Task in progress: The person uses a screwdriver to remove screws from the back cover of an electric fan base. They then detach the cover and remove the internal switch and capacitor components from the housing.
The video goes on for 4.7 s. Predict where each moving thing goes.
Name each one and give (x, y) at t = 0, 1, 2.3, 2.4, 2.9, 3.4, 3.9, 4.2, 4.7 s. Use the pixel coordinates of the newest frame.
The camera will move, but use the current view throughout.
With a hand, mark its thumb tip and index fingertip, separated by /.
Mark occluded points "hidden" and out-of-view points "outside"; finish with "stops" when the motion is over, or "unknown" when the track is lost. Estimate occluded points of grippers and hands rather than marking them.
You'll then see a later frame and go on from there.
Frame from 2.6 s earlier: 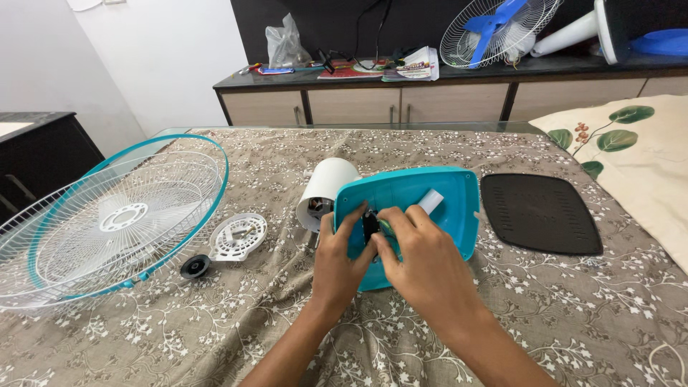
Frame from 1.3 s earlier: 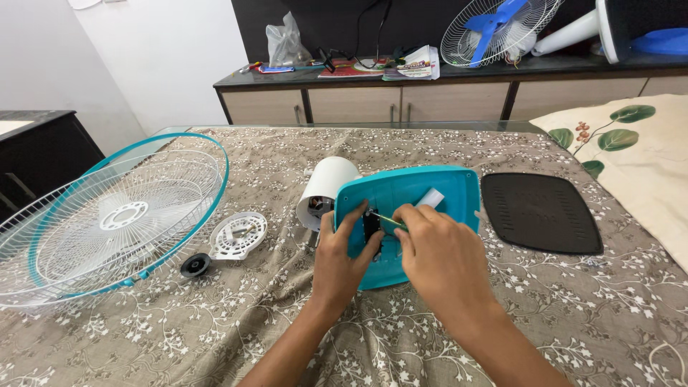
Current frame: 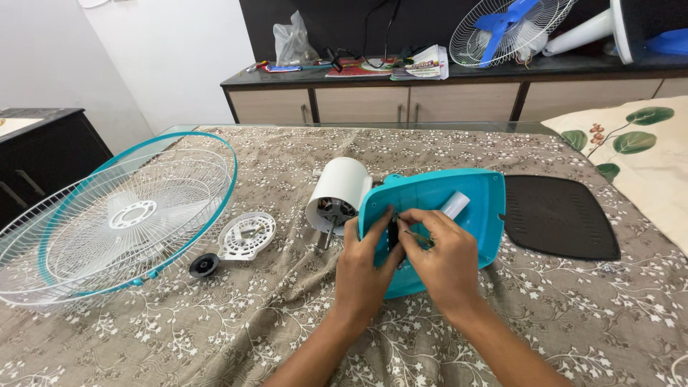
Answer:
green-handled screwdriver: (421, 240) (601, 284) (405, 291) (406, 291) (408, 289) (414, 295) (411, 295) (408, 294) (417, 289)
left hand: (404, 246)/(389, 208) (392, 238)/(376, 206) (393, 244)/(374, 225) (393, 243)/(375, 224) (393, 243)/(375, 223) (396, 244)/(375, 222) stops
right hand: (401, 226)/(404, 215) (588, 300)/(594, 291) (403, 299)/(405, 286) (404, 298)/(406, 286) (407, 296)/(407, 285) (405, 298)/(403, 283) (403, 302)/(406, 284) (402, 298)/(401, 284) (410, 287)/(409, 270)

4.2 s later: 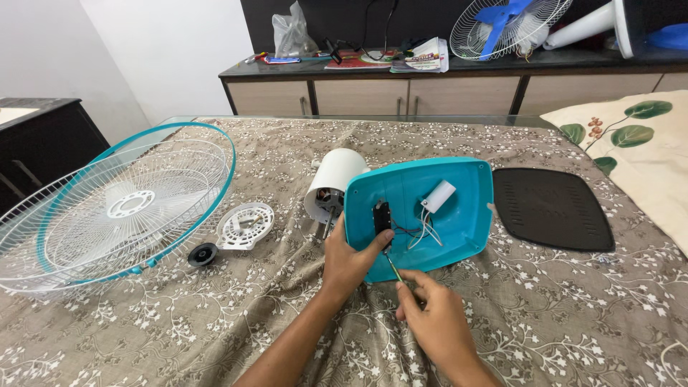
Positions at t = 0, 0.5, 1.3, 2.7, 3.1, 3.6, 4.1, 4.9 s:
green-handled screwdriver: (403, 283) (412, 278) (408, 278) (398, 267) (404, 273) (399, 269) (400, 271) (403, 281)
right hand: (397, 287)/(396, 274) (405, 277)/(404, 260) (402, 278)/(398, 268) (404, 289)/(397, 269) (397, 283)/(402, 258) (403, 289)/(397, 269) (401, 282)/(400, 262) (398, 291)/(404, 256)

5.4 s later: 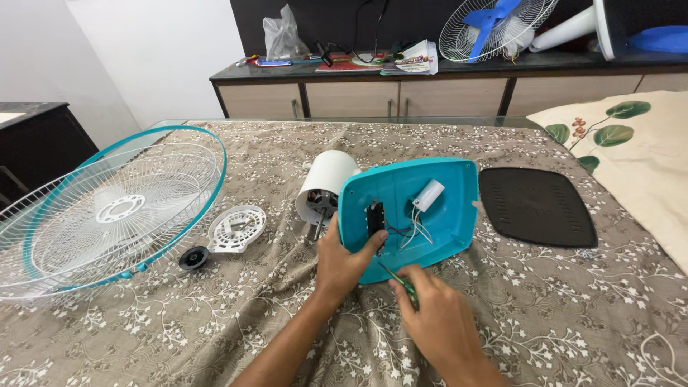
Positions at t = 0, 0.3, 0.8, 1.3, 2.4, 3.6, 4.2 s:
green-handled screwdriver: (402, 283) (407, 276) (406, 278) (406, 279) (390, 268) (396, 283) (395, 272)

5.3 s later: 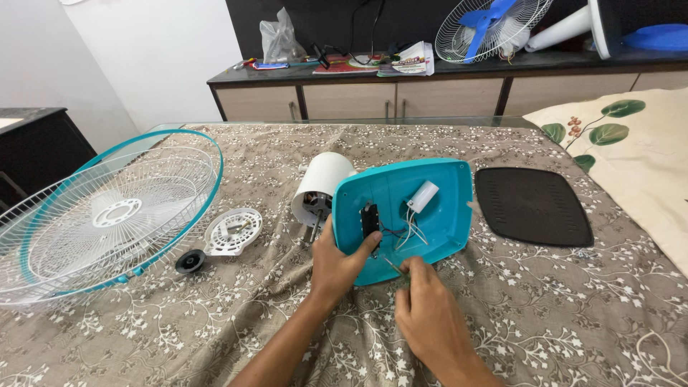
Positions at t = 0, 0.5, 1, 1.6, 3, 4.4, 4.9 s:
green-handled screwdriver: (399, 270) (414, 274) (415, 270) (558, 248) (512, 308) (509, 299) (509, 299)
black push-button switch: (370, 221) (383, 229) (385, 228) (378, 227) (377, 230) (379, 253) (384, 265)
left hand: (379, 234)/(358, 216) (385, 243)/(370, 222) (387, 242)/(371, 221) (378, 238)/(364, 215) (369, 229)/(364, 226) (358, 225)/(360, 223) (359, 225)/(361, 223)
right hand: (400, 282)/(403, 262) (390, 265)/(397, 258) (395, 269)/(401, 256) (536, 274)/(542, 270) (486, 272)/(501, 264) (380, 268)/(386, 244) (391, 287)/(395, 261)

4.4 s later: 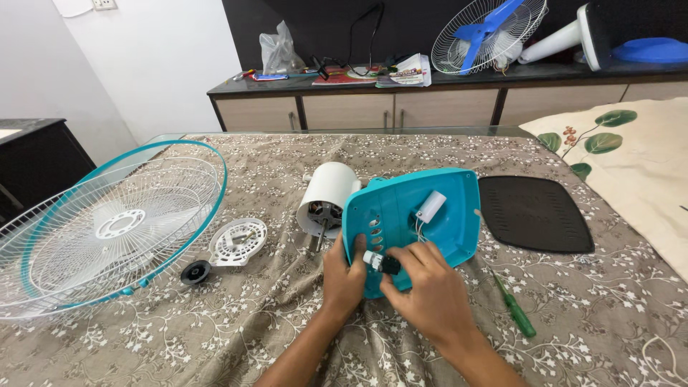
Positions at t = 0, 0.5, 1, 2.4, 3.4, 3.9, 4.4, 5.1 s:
green-handled screwdriver: (515, 307) (515, 307) (515, 307) (520, 313) (467, 214) (443, 252) (447, 245) (451, 239)
black push-button switch: (384, 263) (390, 276) (403, 257) (401, 289) stops
left hand: (363, 237)/(364, 234) (363, 236)/(365, 234) (363, 236)/(365, 235) (362, 236)/(365, 232) (365, 234)/(353, 224) (371, 236)/(355, 225) stops
right hand: (385, 279)/(391, 255) (397, 297)/(400, 271) (399, 276)/(412, 255) (502, 303)/(523, 293) (463, 210)/(465, 190) (429, 245)/(435, 234) (436, 242)/(440, 230) (438, 237)/(438, 229)

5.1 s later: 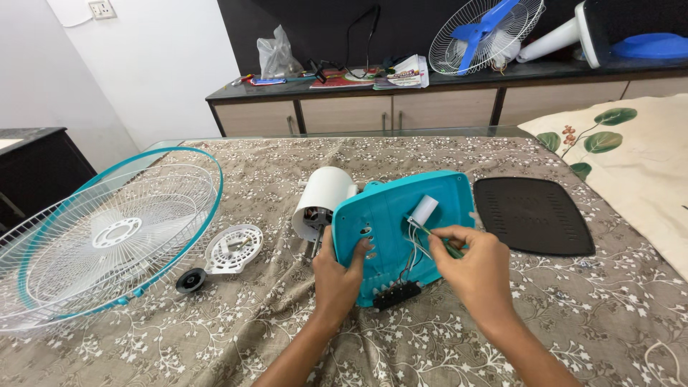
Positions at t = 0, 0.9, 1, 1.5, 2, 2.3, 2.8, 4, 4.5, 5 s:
green-handled screwdriver: (444, 244) (439, 236) (443, 239) (430, 232) (439, 240) (440, 235) (425, 232) (439, 241) (430, 232) (439, 243)
white cylindrical capacitor: (424, 211) (411, 202) (413, 202) (396, 212) (405, 235) stops
right hand: (433, 241)/(433, 233) (430, 239)/(430, 229) (430, 235)/(435, 226) (432, 242)/(428, 228) (427, 240)/(437, 220) (440, 234)/(438, 226) (431, 245)/(419, 235) (435, 237)/(445, 231) (436, 245)/(434, 234) (431, 241)/(441, 230)

